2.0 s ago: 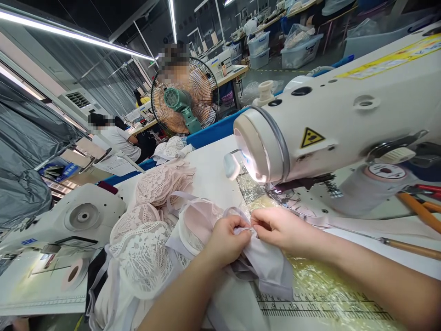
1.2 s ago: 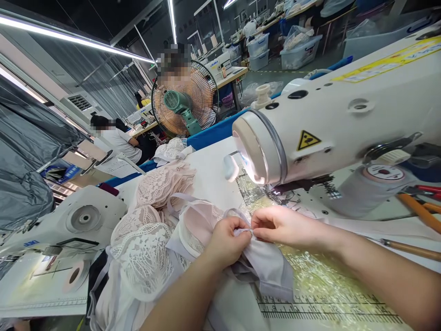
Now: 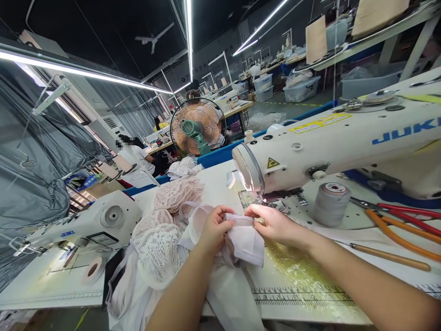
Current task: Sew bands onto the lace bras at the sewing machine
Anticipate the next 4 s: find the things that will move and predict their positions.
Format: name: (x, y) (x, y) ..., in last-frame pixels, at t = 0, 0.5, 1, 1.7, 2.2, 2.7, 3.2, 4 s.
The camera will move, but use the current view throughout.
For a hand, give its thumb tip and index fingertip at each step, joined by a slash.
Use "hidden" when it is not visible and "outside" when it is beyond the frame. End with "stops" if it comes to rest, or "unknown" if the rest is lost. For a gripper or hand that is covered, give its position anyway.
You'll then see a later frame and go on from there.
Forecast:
pale lilac lace bra with pink cups: (236, 237) (229, 240) (235, 254) (247, 249) (245, 243) (242, 245) stops
left hand: (235, 224)/(232, 214) (228, 231)/(228, 215) (239, 248)/(232, 228) (251, 226)/(244, 227) (252, 228)/(247, 233) (248, 233)/(249, 229) (239, 239)/(241, 231) (239, 239)/(243, 230)
right hand: (256, 223)/(248, 222) (255, 224)/(249, 224) (259, 227)/(251, 225) (257, 226)/(268, 228) (251, 223)/(263, 228) (250, 219)/(261, 229) (249, 217)/(260, 228) (248, 218)/(257, 227)

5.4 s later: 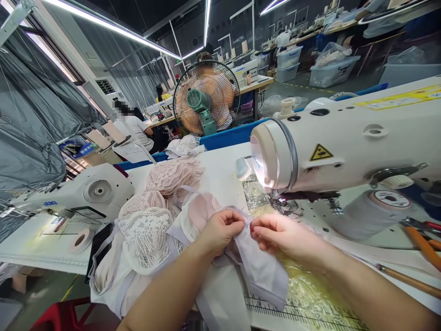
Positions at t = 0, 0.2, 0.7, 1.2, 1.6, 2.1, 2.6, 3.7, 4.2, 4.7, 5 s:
right hand: (249, 229)/(252, 235) (248, 228)/(245, 226) (253, 227)/(246, 219) (255, 225)/(254, 234) (253, 229)/(254, 238) (249, 224)/(254, 230) (248, 223)/(252, 230) (247, 225)/(253, 234) (250, 221)/(249, 226) stops

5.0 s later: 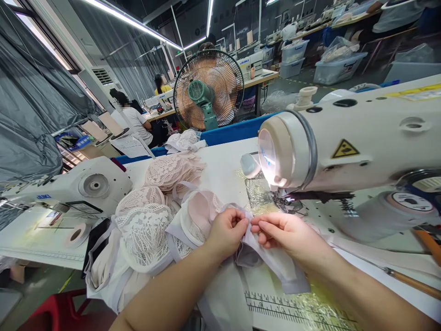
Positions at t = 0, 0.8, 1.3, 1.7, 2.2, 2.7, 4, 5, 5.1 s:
pale lilac lace bra with pink cups: (248, 245) (248, 247) (250, 243) (249, 244) (246, 248) (249, 247) (250, 250) (251, 255) (252, 257)
left hand: (249, 222)/(245, 224) (247, 221)/(244, 223) (255, 223)/(247, 221) (258, 224)/(248, 221) (257, 229)/(248, 223) (259, 229)/(249, 223) (258, 231)/(252, 230) (254, 235)/(254, 236) (255, 238)/(256, 239)
right hand: (254, 222)/(250, 224) (250, 223)/(251, 228) (252, 226)/(253, 227) (254, 225)/(252, 229) (258, 227)/(245, 227) (260, 227)/(251, 231) (260, 223)/(264, 233) (260, 229)/(261, 239) (262, 233)/(267, 243)

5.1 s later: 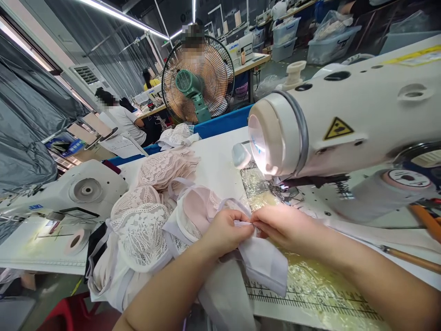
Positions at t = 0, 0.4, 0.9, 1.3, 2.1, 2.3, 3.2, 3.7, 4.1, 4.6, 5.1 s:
left hand: (251, 229)/(253, 229) (250, 230)/(253, 232) (251, 227)/(253, 227) (248, 226)/(252, 232) (251, 232)/(251, 236) (251, 233)/(250, 235) (251, 238)/(251, 240) (251, 235)/(252, 236) (251, 231)/(249, 234) stops
right hand: (259, 223)/(264, 233) (256, 224)/(267, 232) (258, 223)/(267, 230) (258, 224)/(268, 231) (257, 226)/(265, 234) (255, 225)/(263, 232) (256, 229)/(265, 236) (249, 228)/(260, 234) (252, 226)/(262, 232) (250, 228)/(257, 231) (249, 229)/(257, 229)

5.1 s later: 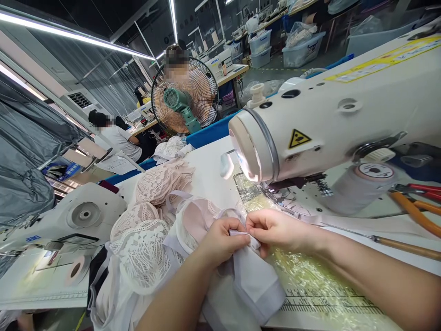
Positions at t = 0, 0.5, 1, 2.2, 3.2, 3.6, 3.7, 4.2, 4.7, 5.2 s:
left hand: (251, 239)/(245, 241) (249, 234)/(245, 236) (248, 238)/(245, 238) (248, 239)/(243, 238) (248, 235)/(245, 233) (246, 237)/(243, 235) (246, 237)/(244, 236) (251, 230)/(245, 230) stops
right hand: (246, 237)/(254, 236) (253, 230)/(261, 235) (243, 230)/(252, 235) (248, 228)/(253, 233) (253, 232)/(259, 236) (252, 235)/(254, 236) (252, 235)/(254, 235) (250, 232)/(253, 232) (253, 233)/(254, 235) (254, 229)/(251, 229)

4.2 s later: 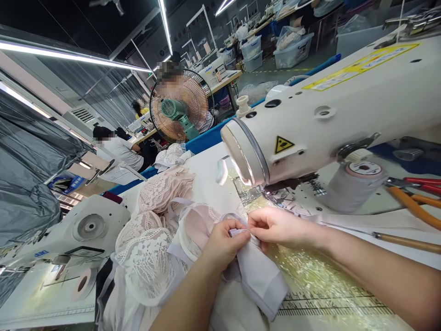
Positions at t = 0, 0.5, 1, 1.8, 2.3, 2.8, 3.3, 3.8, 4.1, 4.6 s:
pale lilac lace bra with pink cups: (245, 254) (244, 255) (243, 252) (241, 318) (244, 319) (252, 287) (245, 268) (242, 281) (233, 309) (221, 320)
left hand: (252, 233)/(246, 234) (253, 235)/(246, 236) (249, 234)/(245, 233) (243, 293)/(238, 267) (245, 297)/(243, 268) (259, 257)/(246, 255) (250, 240)/(240, 242) (244, 251)/(244, 251) (223, 299)/(227, 284) outside
right hand: (251, 236)/(255, 236) (255, 237)/(256, 238) (255, 233)/(252, 233) (259, 278)/(262, 274) (268, 281)/(266, 277) (273, 261)/(277, 261) (259, 240)/(273, 245) (258, 239)/(268, 247) (256, 239)/(260, 243) (244, 322)/(248, 300)

